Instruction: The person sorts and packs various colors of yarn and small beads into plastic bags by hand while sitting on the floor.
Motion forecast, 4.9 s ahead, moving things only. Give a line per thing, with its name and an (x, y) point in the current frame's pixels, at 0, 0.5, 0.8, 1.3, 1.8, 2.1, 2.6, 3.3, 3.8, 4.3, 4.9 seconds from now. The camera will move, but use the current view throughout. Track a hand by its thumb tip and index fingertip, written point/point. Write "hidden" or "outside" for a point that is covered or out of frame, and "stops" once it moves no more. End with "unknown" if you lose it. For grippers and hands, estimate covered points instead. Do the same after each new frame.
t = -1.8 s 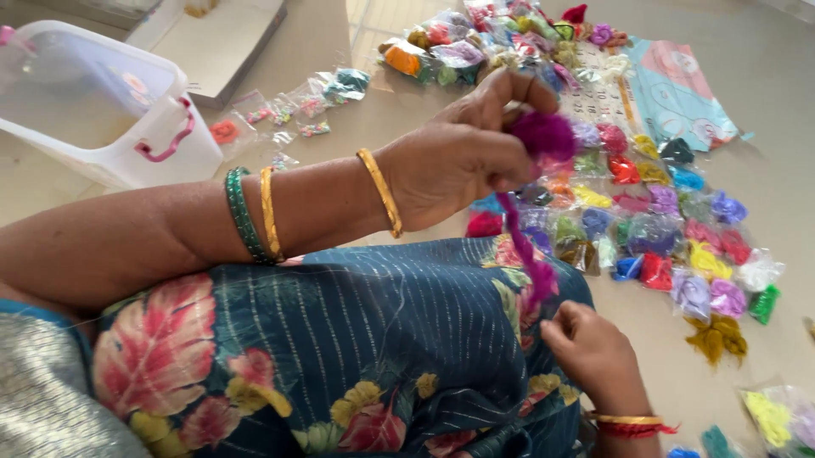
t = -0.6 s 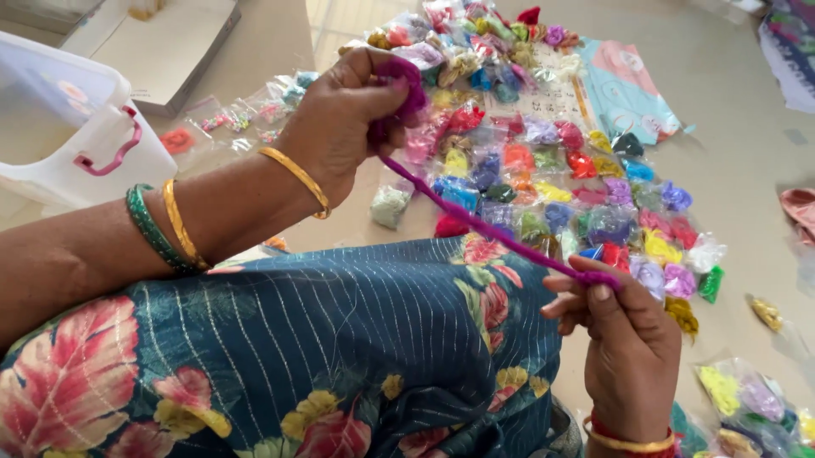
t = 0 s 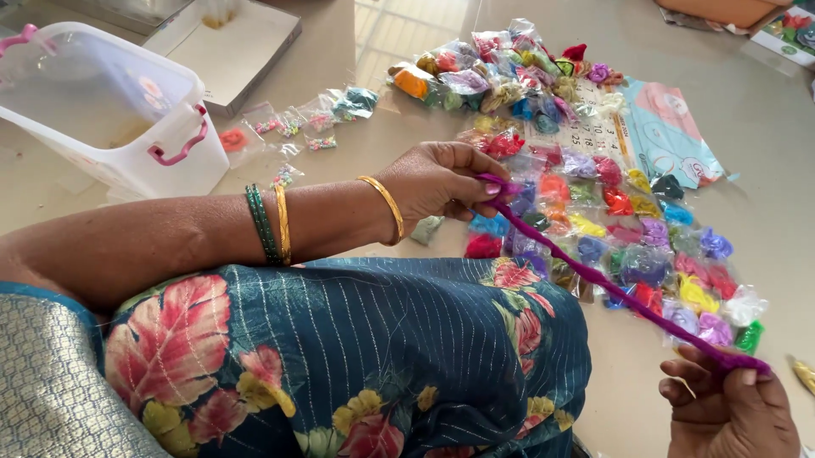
magenta yarn skein: (599, 279) (546, 311) (564, 296) (517, 297) (645, 378) (609, 452) (643, 333) (574, 314) (535, 302) (547, 289) (582, 268)
small clear plastic bag: hidden hidden hidden hidden hidden hidden (604, 305) (539, 268) (516, 302) (516, 304) (516, 286)
left hand: (494, 189)/(507, 176) (503, 248)/(512, 239) (517, 248)/(525, 239) (521, 298)/(531, 275) (501, 282)/(544, 227) (491, 282)/(532, 234) (516, 287)/(521, 267) (523, 234)/(497, 237) (521, 265)/(516, 247) (516, 283)/(550, 247) (483, 261)/(498, 262)
right hand: (751, 366)/(730, 350) (613, 351)/(598, 336) (584, 345)/(569, 332) (558, 273)/(525, 259) (642, 372)/(649, 360) (592, 451)/(610, 449) (636, 315)/(649, 320) (571, 295)/(576, 293) (535, 282)/(533, 281) (538, 287)/(533, 284) (563, 286)/(578, 269)

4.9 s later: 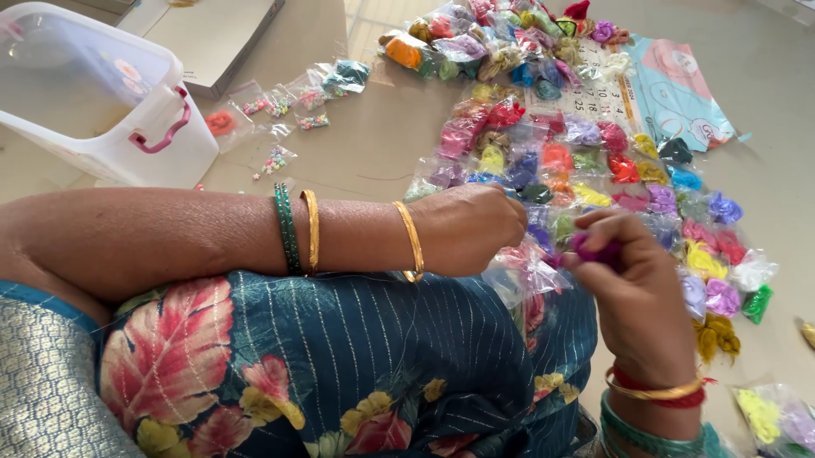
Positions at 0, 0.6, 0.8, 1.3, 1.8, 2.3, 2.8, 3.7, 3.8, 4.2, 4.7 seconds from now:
magenta yarn skein: (592, 249) (522, 235) (512, 239) (489, 259) (533, 252) (507, 265) (483, 265) (531, 258) (531, 274) (521, 268) (529, 284)
small clear plastic bag: (522, 270) (503, 263) (493, 260) (488, 250) (502, 254) (509, 252) (500, 261) (533, 239) (535, 252) (539, 246) (546, 277)
left hand: (487, 245)/(502, 246) (507, 243)/(525, 219) (506, 244)/(524, 217) (505, 249)/(526, 224) (500, 253)/(526, 228) (520, 256)/(545, 233) (526, 246)/(551, 196) (515, 265)/(532, 236) (511, 268)/(528, 234) (528, 256)/(531, 245) (504, 279)/(508, 270)
right hand: (572, 269)/(588, 250) (534, 243)/(548, 229) (516, 244)/(523, 228) (538, 282)/(522, 263) (564, 249)/(574, 235) (502, 280)/(499, 269) (500, 300)/(494, 289) (550, 288)/(596, 237) (525, 299)/(542, 247) (622, 276)/(671, 243) (537, 284)/(536, 269)

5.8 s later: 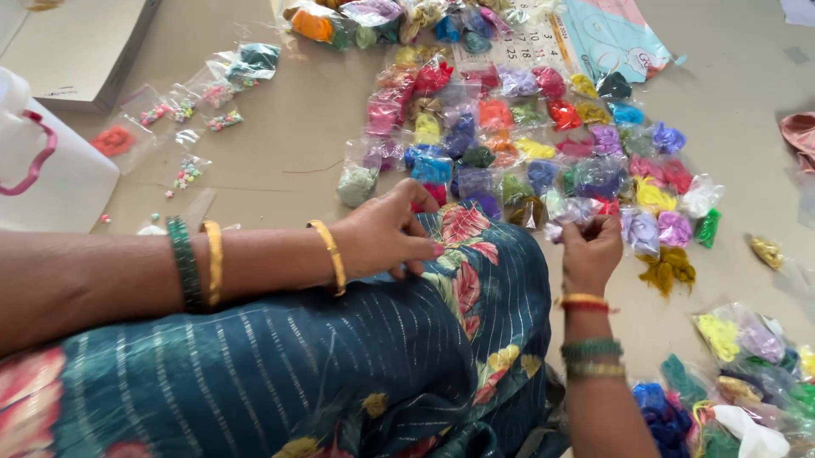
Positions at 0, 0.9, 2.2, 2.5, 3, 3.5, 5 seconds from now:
small clear plastic bag: (570, 219) (572, 237) stops
bag of royal blue yarn: (649, 397) hidden (556, 269) (458, 270) (482, 262) (457, 244) hidden
left hand: (442, 250)/(430, 206) (425, 234)/(417, 192) (449, 274)/(457, 239) (470, 273)/(472, 242) (469, 267)/(463, 240) (446, 215)/(458, 194) (388, 350)/(430, 306)
right hand: (569, 221)/(583, 223) (628, 347)/(652, 331) (599, 279)/(589, 259) (481, 280)/(502, 230) (515, 250)/(462, 244) (459, 289)/(458, 252) (603, 223)/(603, 224)

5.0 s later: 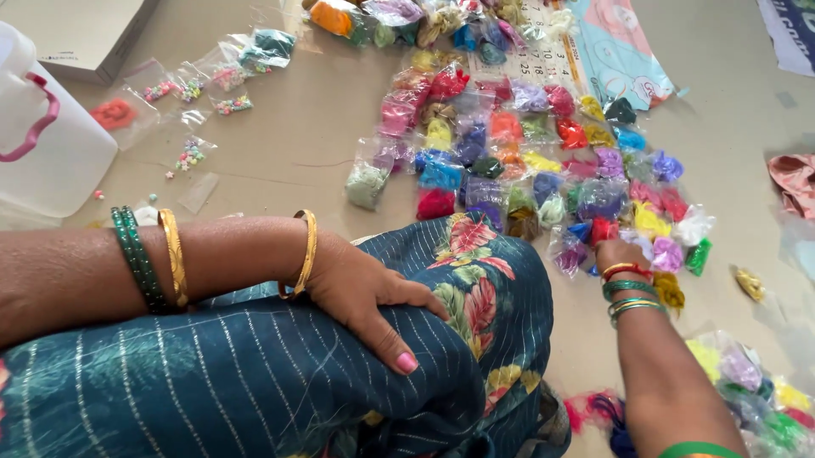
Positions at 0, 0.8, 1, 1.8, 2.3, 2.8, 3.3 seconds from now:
magenta yarn skein: (570, 258) (559, 260) (551, 243) (559, 260) stops
small clear plastic bag: (569, 253) (558, 255) (552, 238) (558, 255) stops
bag of royal blue yarn: hidden (585, 251) (585, 251) (652, 241) (437, 139) (380, 179) (407, 184)
left hand: (408, 362)/(442, 318) (417, 357)/(440, 318) (419, 354)/(442, 314) (428, 357)/(455, 316) (420, 359)/(456, 310) (414, 369)/(448, 317) (415, 370)/(450, 325)
right hand: (601, 249)/(601, 249) (542, 264)/(562, 254) (544, 251)/(546, 244) (636, 237)/(645, 239) (434, 141)/(433, 136) (377, 178)/(376, 174) (407, 192)/(412, 184)

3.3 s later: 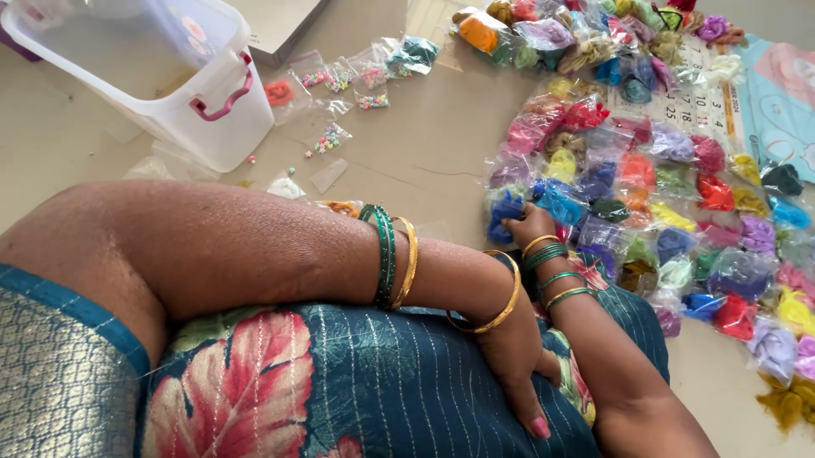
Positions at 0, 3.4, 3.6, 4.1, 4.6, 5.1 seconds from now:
bag of royal blue yarn: (506, 214) (475, 232) stops
left hand: (535, 433)/(557, 383) (437, 269)/(426, 248) (427, 289)/(412, 264) (418, 291)/(391, 261) (434, 275)/(403, 239) (493, 360)/(490, 349)

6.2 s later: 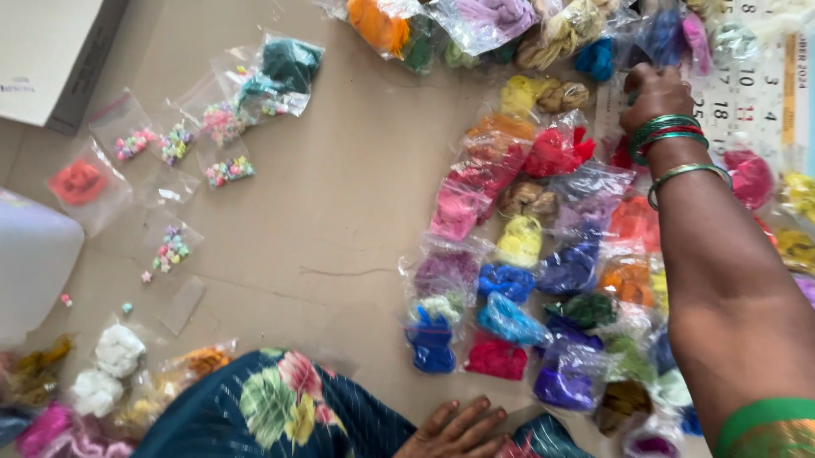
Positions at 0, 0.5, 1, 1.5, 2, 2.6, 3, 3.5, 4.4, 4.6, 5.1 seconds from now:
pale teal yarn skein: (519, 91) (533, 261) (487, 282) (462, 279) (455, 277) (455, 279) (462, 271) (452, 266) (464, 260) (479, 268) (446, 260)
left hand: (489, 447)/(505, 427) (493, 326)/(510, 300) (471, 266)/(474, 260) (458, 271)/(441, 270) (416, 248)/(421, 250) (456, 303)/(466, 281) (451, 277)/(445, 263) (448, 269)/(437, 258) (434, 253)/(426, 247) (431, 249)/(438, 248) (418, 236)/(420, 241)
right hand: (636, 108)/(632, 78) (523, 273)/(528, 238) (495, 299)/(497, 268) (483, 292)/(473, 260) (477, 292)/(476, 265) (471, 284)/(468, 262) (469, 284)/(462, 268) (466, 286)/(478, 256) (482, 277)/(482, 265) (511, 275)/(508, 262) (505, 287)/(549, 261)

